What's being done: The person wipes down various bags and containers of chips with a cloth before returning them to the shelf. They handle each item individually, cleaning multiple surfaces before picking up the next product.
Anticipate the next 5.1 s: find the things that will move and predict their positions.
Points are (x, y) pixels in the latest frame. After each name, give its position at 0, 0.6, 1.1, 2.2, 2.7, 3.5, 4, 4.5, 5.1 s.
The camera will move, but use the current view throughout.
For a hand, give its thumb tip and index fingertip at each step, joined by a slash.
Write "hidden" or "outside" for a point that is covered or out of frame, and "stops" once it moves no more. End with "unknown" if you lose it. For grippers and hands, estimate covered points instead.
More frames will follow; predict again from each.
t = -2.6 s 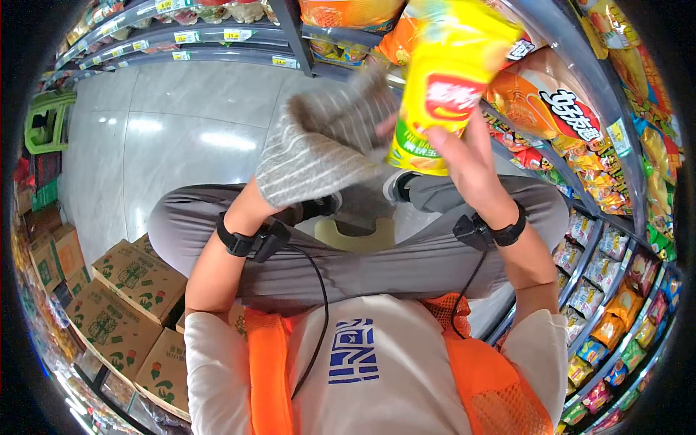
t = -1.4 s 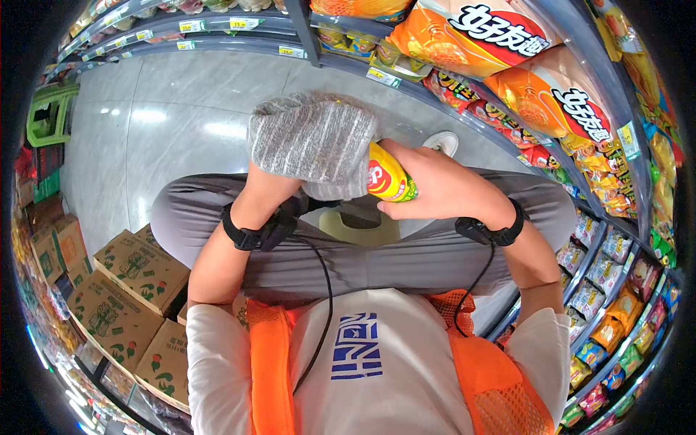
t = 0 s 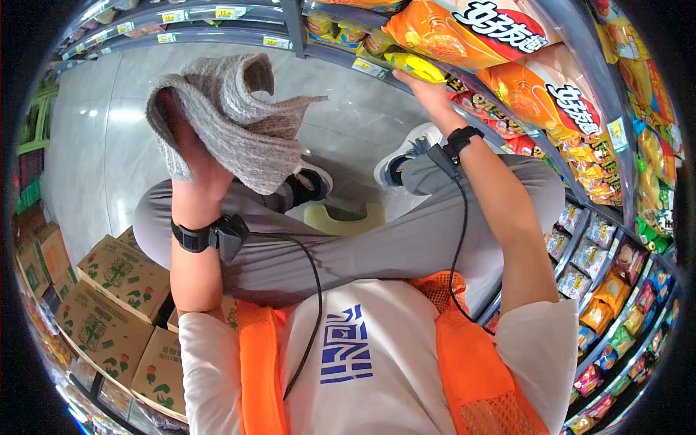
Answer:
gray striped cloth: (234, 120) (240, 126) (244, 127) hidden (238, 105) (328, 165) (327, 157) (312, 125) (302, 137)
yellow corn snack bag with green band: (377, 43) (377, 43) (377, 43) (378, 47) (371, 54) (376, 142) (422, 107) (443, 78) (455, 72)
left hand: (163, 104)/(208, 72) (181, 111)/(218, 81) (182, 112)/(231, 83) unknown
right hand: (395, 73)/(403, 62) (397, 66)/(402, 62) (413, 56)/(410, 62) (381, 54)/(388, 63) (374, 74)/(387, 78) (400, 153)/(425, 165) (490, 79)/(485, 86) (553, 68)/(536, 49) (567, 76)/(551, 51)

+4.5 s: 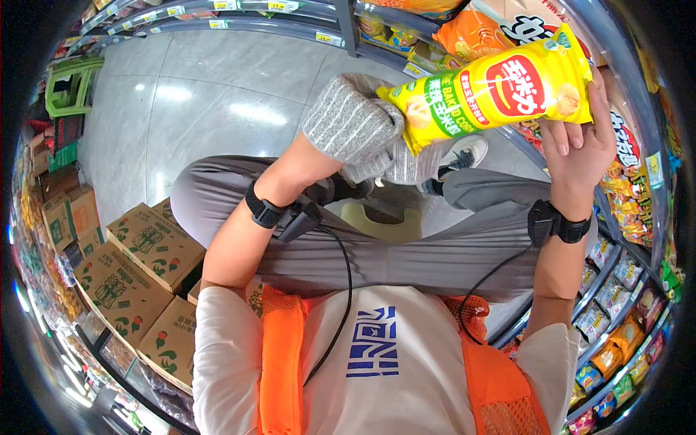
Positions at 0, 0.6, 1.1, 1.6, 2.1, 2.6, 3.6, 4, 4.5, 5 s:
gray striped cloth: (357, 125) (346, 136) (336, 139) (341, 116) (325, 124) (399, 122) (371, 130) (291, 88) (299, 103) (306, 108)
yellow corn snack bag with green band: (489, 92) (501, 87) (492, 94) (458, 97) (453, 91) (443, 158) (425, 151) (436, 87) (431, 61) (432, 53)
left hand: (384, 129)/(386, 114) (377, 133)/(394, 120) (369, 167)/(364, 147) (355, 122)/(376, 115) (324, 83)/(337, 63) (402, 179)/(419, 132) (370, 132)/(367, 101) (251, 94)/(272, 69) (288, 155)/(290, 128) (286, 157)/(292, 132)
right hand: (596, 92)/(581, 71) (610, 101)/(595, 74) (610, 107)/(590, 79) (556, 120)/(524, 84) (557, 125)/(530, 97) (450, 170)/(465, 168) (450, 168)/(471, 170) (448, 100)/(461, 109) (437, 79)/(444, 82) (433, 71)/(445, 53)

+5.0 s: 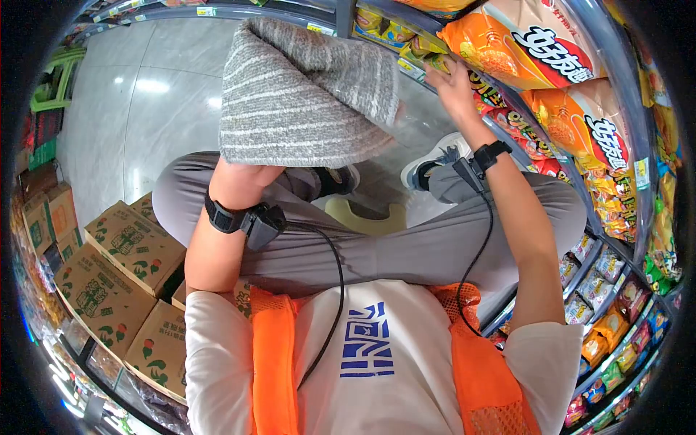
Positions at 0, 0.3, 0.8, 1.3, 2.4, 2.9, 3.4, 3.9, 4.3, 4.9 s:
gray striped cloth: (308, 98) (300, 95) (309, 90) (301, 72) (319, 91) (327, 94) (295, 102) (247, 89) (319, 115) (375, 188)
yellow corn snack bag with blue and white back panel: hidden hidden hidden hidden (392, 34) (385, 38) (386, 43) (380, 62) (380, 159) (444, 173)
left hand: (283, 150)/(293, 122) (282, 151)/(290, 124) (291, 149)/(296, 119) (289, 87)/(306, 70) (304, 151)/(316, 128) (308, 142)/(321, 121) (282, 123)/(305, 98) (218, 99)/(246, 75) (323, 149)/(326, 93) (396, 214)/(421, 140)
right hand: (431, 68)/(442, 51) (421, 82)/(424, 70) (444, 108)/(447, 103) (437, 97)/(432, 93) (389, 48)/(401, 38) (387, 53)/(395, 46) (388, 49)/(393, 53) (383, 62)/(393, 70) (383, 120)/(409, 134) (454, 134)/(481, 159)

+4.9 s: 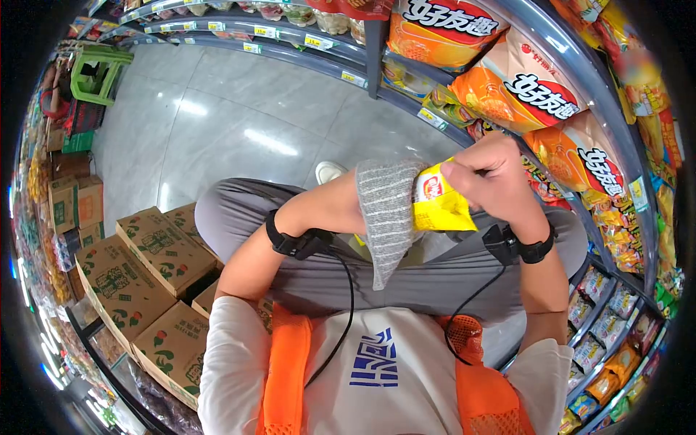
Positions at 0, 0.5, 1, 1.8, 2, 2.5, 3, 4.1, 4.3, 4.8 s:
gray striped cloth: (386, 212) (369, 186) (363, 155) (309, 135) (286, 127) (260, 119) (286, 109) (276, 125) (274, 127) (285, 127)
yellow corn snack bag with blue and white back panel: (437, 199) (466, 174) (468, 153) (411, 137) (396, 120) (421, 146) (402, 109) (414, 86) hidden hidden
left hand: (401, 234)/(423, 176) (391, 198)/(403, 150) (375, 161)/(377, 130) (334, 126)/(329, 109) (312, 124)/(302, 105) (252, 87)/(258, 74) (312, 114)/(273, 68) (302, 129)/(270, 85) (287, 124)/(260, 82) (301, 134)/(275, 91)
right hand: (443, 169)/(468, 189) (526, 121)/(539, 170) (542, 115)/(551, 160) (466, 139)/(491, 130) (465, 124)/(464, 116) (477, 137)/(458, 140) (422, 112)/(414, 122) (406, 92)/(414, 78) (402, 98)/(411, 84) (391, 82)/(399, 72)

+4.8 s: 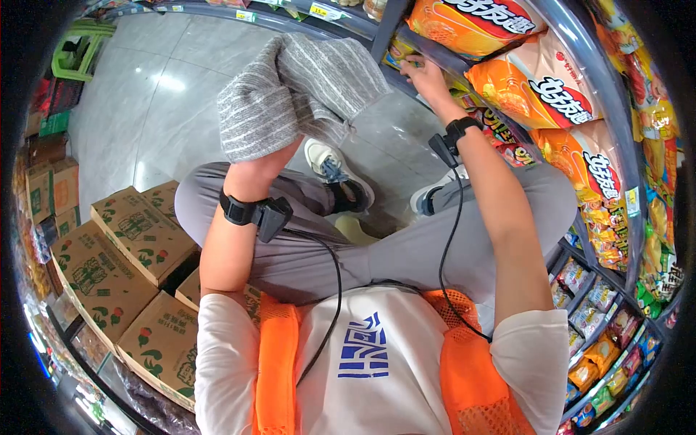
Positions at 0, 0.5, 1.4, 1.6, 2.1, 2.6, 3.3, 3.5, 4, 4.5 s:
gray striped cloth: (296, 96) (302, 99) (313, 97) (300, 88) (325, 89) (320, 51) (356, 109) (359, 115) (313, 93) (341, 76)
yellow corn snack bag with blue band: (401, 50) (403, 50) (402, 55) (409, 60) (441, 89) (508, 86) (481, 79) (481, 80) (478, 87) (479, 113)
left hand: (313, 106)/(288, 54) (308, 113)/(293, 66) (325, 100)/(309, 51) (306, 86)/(285, 38) (320, 95)/(335, 78) (281, 52)/(316, 18) (369, 113)/(365, 89) (363, 101)/(354, 72) (258, 52)/(296, 35) (323, 92)/(336, 62)
right hand: (401, 61)/(408, 51) (401, 58)/(412, 56) (400, 73)/(415, 81) (413, 81)/(423, 88) (497, 86)/(473, 84) (591, 105)/(557, 88) (570, 108)/(531, 92) (569, 109)/(529, 94) (571, 109)/(534, 93) (551, 111)/(516, 102)

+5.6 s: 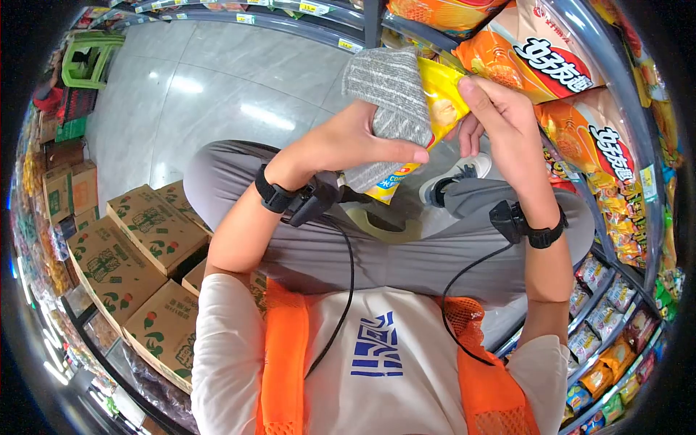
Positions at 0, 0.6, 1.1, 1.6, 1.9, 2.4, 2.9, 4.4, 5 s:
gray striped cloth: (386, 103) (400, 119) (370, 173) (357, 149) (374, 171) (372, 147) (370, 152) (470, 197) (526, 209)
yellow corn snack bag with blue band: (430, 114) (472, 108) (453, 93) (414, 71) (383, 63) (392, 48) (391, 43) (424, 48) (424, 48)
left hand: (428, 160)/(424, 126) (420, 155)/(434, 142) (387, 210)/(361, 202) (366, 188)/(348, 175) (370, 194)/(352, 179) (372, 173)/(358, 174) (371, 176)/(361, 173) (416, 218)/(407, 195) (491, 331)/(538, 292)
right hand: (466, 83)/(452, 112) (535, 61)/(509, 68) (508, 46)/(488, 53) (453, 37)/(440, 47) (409, 63)/(396, 53) (411, 54)/(404, 40) (401, 55)/(403, 39) (470, 135)/(440, 122) (552, 230)/(555, 197)

